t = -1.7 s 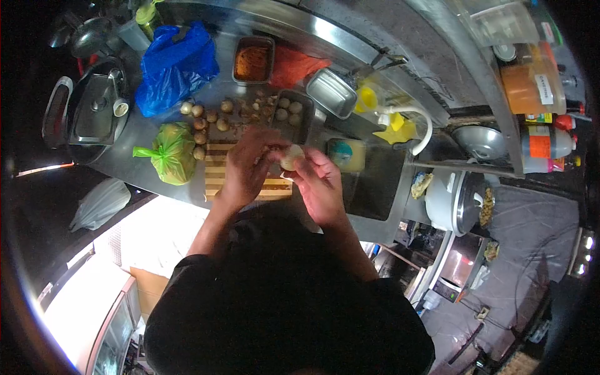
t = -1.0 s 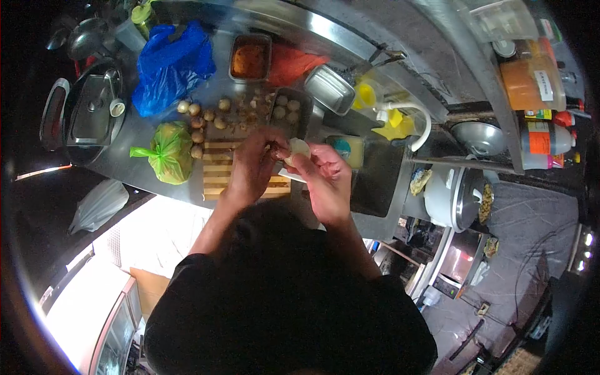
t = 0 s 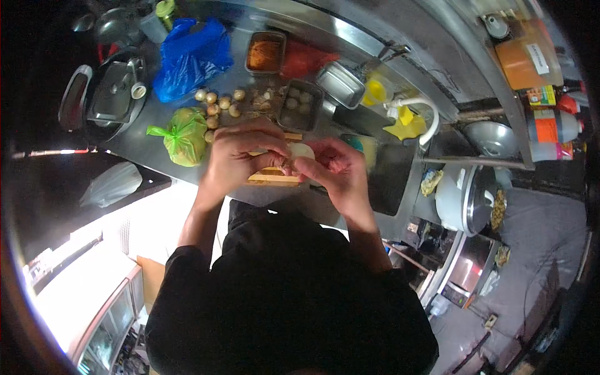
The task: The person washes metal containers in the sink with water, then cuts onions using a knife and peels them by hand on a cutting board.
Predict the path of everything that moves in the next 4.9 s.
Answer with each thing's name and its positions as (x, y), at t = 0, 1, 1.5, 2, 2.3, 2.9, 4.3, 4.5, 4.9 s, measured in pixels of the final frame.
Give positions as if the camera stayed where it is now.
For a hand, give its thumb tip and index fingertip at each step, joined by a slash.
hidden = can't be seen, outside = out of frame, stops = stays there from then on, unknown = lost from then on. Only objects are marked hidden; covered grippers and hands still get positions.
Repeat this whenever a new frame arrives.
small peeled white onion: (300, 155) (338, 161) (324, 168) (319, 198) (328, 204) (326, 182) hidden hidden hidden
small yellow onion: (234, 111) (234, 111) (234, 111) (234, 111) (234, 111) (234, 111) (236, 110) (237, 153) (246, 163)
white-handled kitchen knife: (286, 152) (286, 152) (286, 152) (286, 152) (286, 152) (286, 152) (277, 152) (283, 155) (280, 175)
left hand: (283, 160)/(282, 150) (335, 181)/(328, 172) (309, 185)/(315, 177) (304, 206)/(310, 195) (313, 207)/(318, 200) (296, 182)/(299, 178) (239, 120)/(230, 109) (243, 155)/(235, 146) (250, 160)/(241, 159)
right hand: (298, 164)/(300, 150) (343, 169)/(331, 151) (331, 165)/(317, 157) (328, 199)/(311, 189) (333, 203)/(320, 191) (335, 179)/(320, 172) (295, 170)/(296, 152) (301, 176)/(299, 159) (302, 195)/(297, 183)

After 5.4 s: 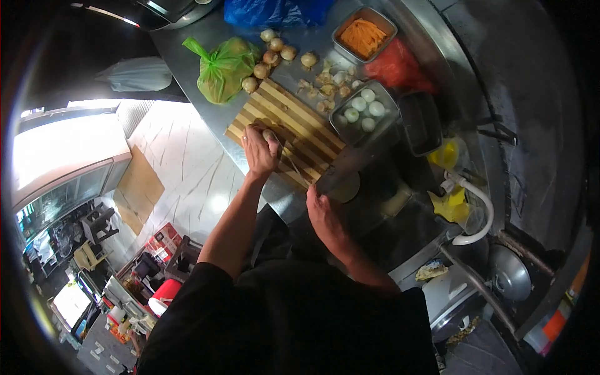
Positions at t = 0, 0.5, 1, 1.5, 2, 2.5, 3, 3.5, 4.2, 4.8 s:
small yellow onion: (268, 138) (267, 137) (266, 135) (263, 133) (255, 141) (264, 145) (257, 147) stops
white-handled kitchen knife: (297, 170) (291, 163) (289, 156) (286, 155) (300, 161) (309, 166) (282, 180) (281, 176) (274, 163) (271, 157)
left hand: (273, 137)/(263, 127) (271, 136)/(261, 128) (272, 137)/(261, 127) (265, 135)/(259, 127) (260, 150)/(261, 137) (268, 144)/(259, 136) (258, 145)/(251, 142) stops
right hand: (313, 198)/(312, 188) (314, 195)/(315, 192) (311, 185)/(312, 180) (300, 175)/(301, 166) (310, 191)/(313, 187) (313, 202)/(319, 183) (295, 211)/(298, 195) (301, 210)/(301, 192) (295, 193)/(294, 178) (288, 184)/(287, 174)

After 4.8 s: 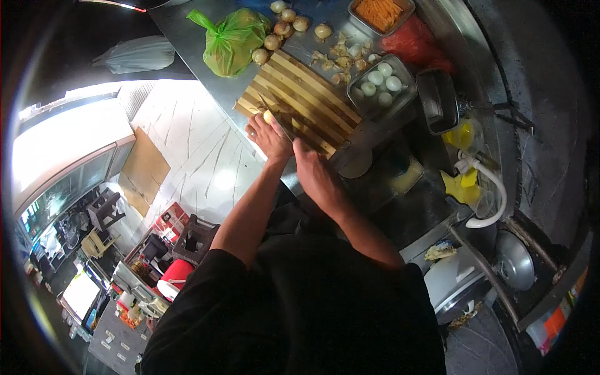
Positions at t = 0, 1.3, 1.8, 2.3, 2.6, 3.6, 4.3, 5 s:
small yellow onion: (269, 117) (270, 119) (271, 118) (266, 120) (252, 120) (284, 237) (278, 240) (289, 231)
white-handled kitchen knife: (285, 130) (290, 138) (285, 129) (284, 120) (298, 122) (320, 140) stops
left hand: (273, 116)/(264, 113) (273, 120)/(264, 115) (275, 120)/(264, 115) (266, 121)/(263, 114) (237, 121)/(252, 110) (269, 206)/(291, 207) (266, 221)/(283, 217) (286, 233)/(290, 214)
right hand: (303, 158)/(303, 148) (303, 164)/(305, 151) (301, 158)/(301, 145) (299, 151)/(299, 138) (305, 145)/(309, 129) (290, 256)/(294, 246) (298, 241)/(299, 235) (315, 228)/(309, 227)

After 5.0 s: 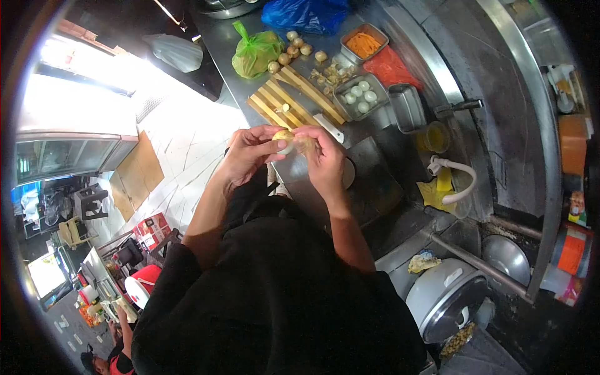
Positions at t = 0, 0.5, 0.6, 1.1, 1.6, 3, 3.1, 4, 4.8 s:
small yellow onion: (283, 142) (289, 152) (288, 154) (273, 153) (263, 159) (306, 140) (310, 143) (310, 151) (354, 142)
piece of onion skin: (306, 146) (314, 144) (323, 153) (311, 136) hidden hidden hidden hidden hidden
left hand: (281, 143)/(286, 134) (283, 151)/(290, 141) (282, 152)/(291, 142) (269, 148)/(281, 142) (259, 152)/(268, 149) (291, 140)/(301, 123) (294, 141)/(305, 125) (295, 130)/(302, 122) (334, 118)/(337, 110)
right hand: (304, 138)/(300, 134) (314, 135)/(317, 137) (317, 135)/(323, 141) (304, 129)/(310, 132) (288, 106)/(288, 101) (300, 153)/(311, 129) (302, 155)/(315, 133) (305, 164)/(323, 139) (364, 150)/(348, 134)

